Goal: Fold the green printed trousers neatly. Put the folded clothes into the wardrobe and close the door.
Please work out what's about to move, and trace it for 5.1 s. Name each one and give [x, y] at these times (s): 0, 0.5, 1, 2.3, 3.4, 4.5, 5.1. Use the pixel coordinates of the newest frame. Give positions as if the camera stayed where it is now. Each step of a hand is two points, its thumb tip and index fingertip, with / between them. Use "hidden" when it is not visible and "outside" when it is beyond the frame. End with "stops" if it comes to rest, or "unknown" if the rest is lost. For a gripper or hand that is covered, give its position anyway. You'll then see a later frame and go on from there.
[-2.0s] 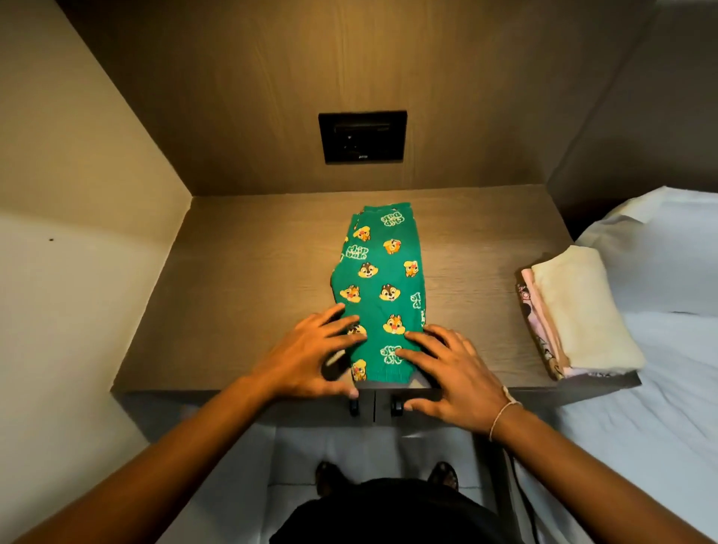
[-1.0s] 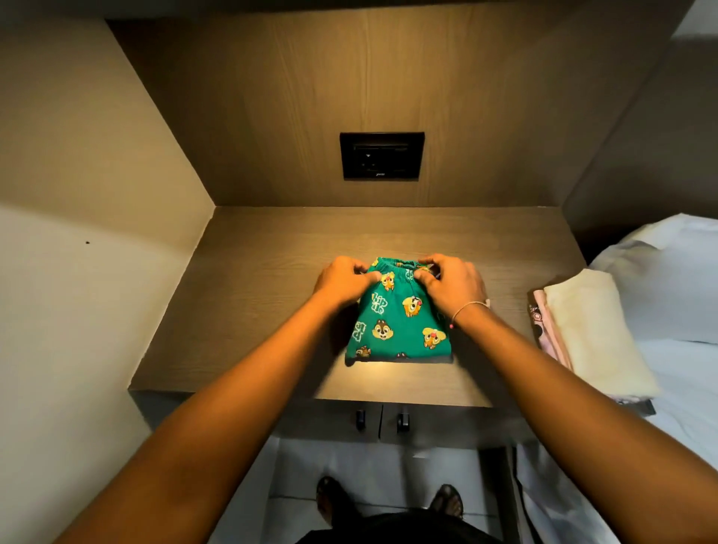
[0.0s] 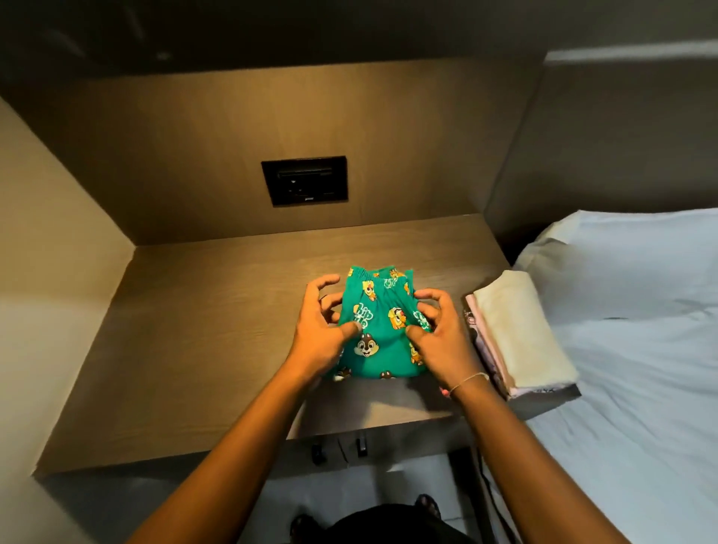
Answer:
green printed trousers: [380, 323] [519, 330] [513, 335] [374, 309] [328, 330] hidden outside
stack of folded cream and pink clothes: [518, 334] [518, 334] [518, 334] [381, 386] [327, 407] outside outside
left hand: [359, 326]/[342, 280] [507, 327]/[483, 281] [520, 352]/[504, 303] [371, 331]/[352, 291] [306, 344]/[291, 308] unknown
right hand: [406, 331]/[412, 300] [549, 322]/[561, 288] [539, 327]/[542, 298] [394, 305]/[403, 284] [335, 335]/[356, 303] unknown

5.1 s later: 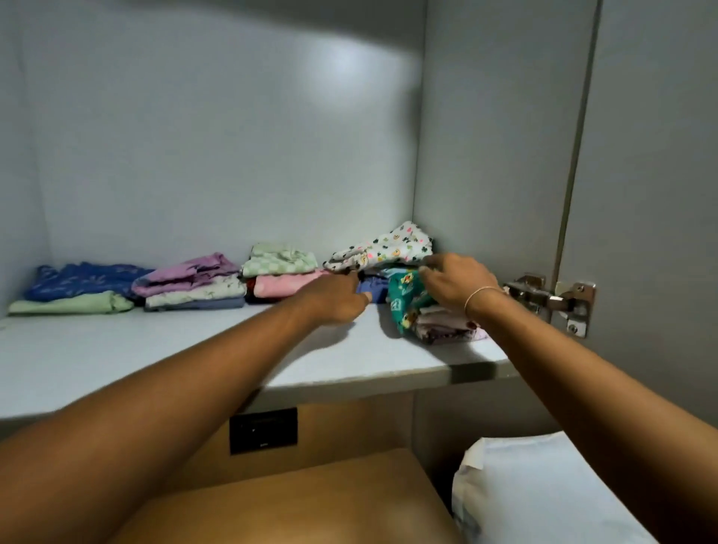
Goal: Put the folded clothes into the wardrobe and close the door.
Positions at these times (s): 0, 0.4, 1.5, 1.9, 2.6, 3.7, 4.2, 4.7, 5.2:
green printed trousers: [413, 294] [408, 293] hidden hidden [475, 298] stops
stack of folded cream and pink clothes: [447, 325] [424, 321] hidden hidden [437, 318] stops
brown wardrobe door with black handle: [653, 191] [653, 191] [653, 191] [653, 191] [653, 191] [653, 191] [653, 191] [693, 89] [655, 127]
left hand: [370, 288]/[358, 283] [350, 324]/[335, 310] unknown
right hand: [425, 267]/[425, 268] [414, 292]/[408, 283] outside unknown

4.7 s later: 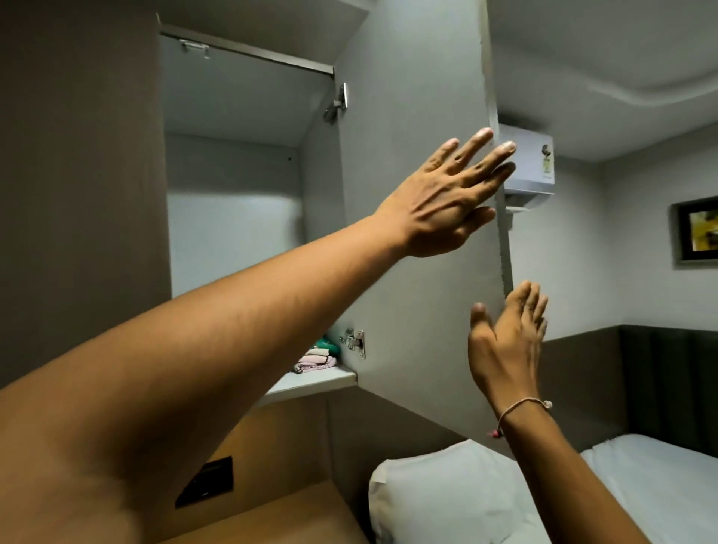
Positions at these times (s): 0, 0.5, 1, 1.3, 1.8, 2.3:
brown wardrobe door with black handle: [421, 224] [380, 256] [274, 218] [275, 233] [275, 264] [275, 264]
left hand: [487, 211]/[504, 164] [402, 215]/[414, 178] [139, 278]/[142, 239] [92, 364]/[77, 328] [96, 386]/[72, 348] [98, 387]/[74, 348]
right hand: [481, 302]/[530, 277] [398, 334]/[428, 284] [226, 354]/[223, 311] [228, 355]/[239, 312] [228, 352]/[242, 316] [228, 356]/[243, 320]

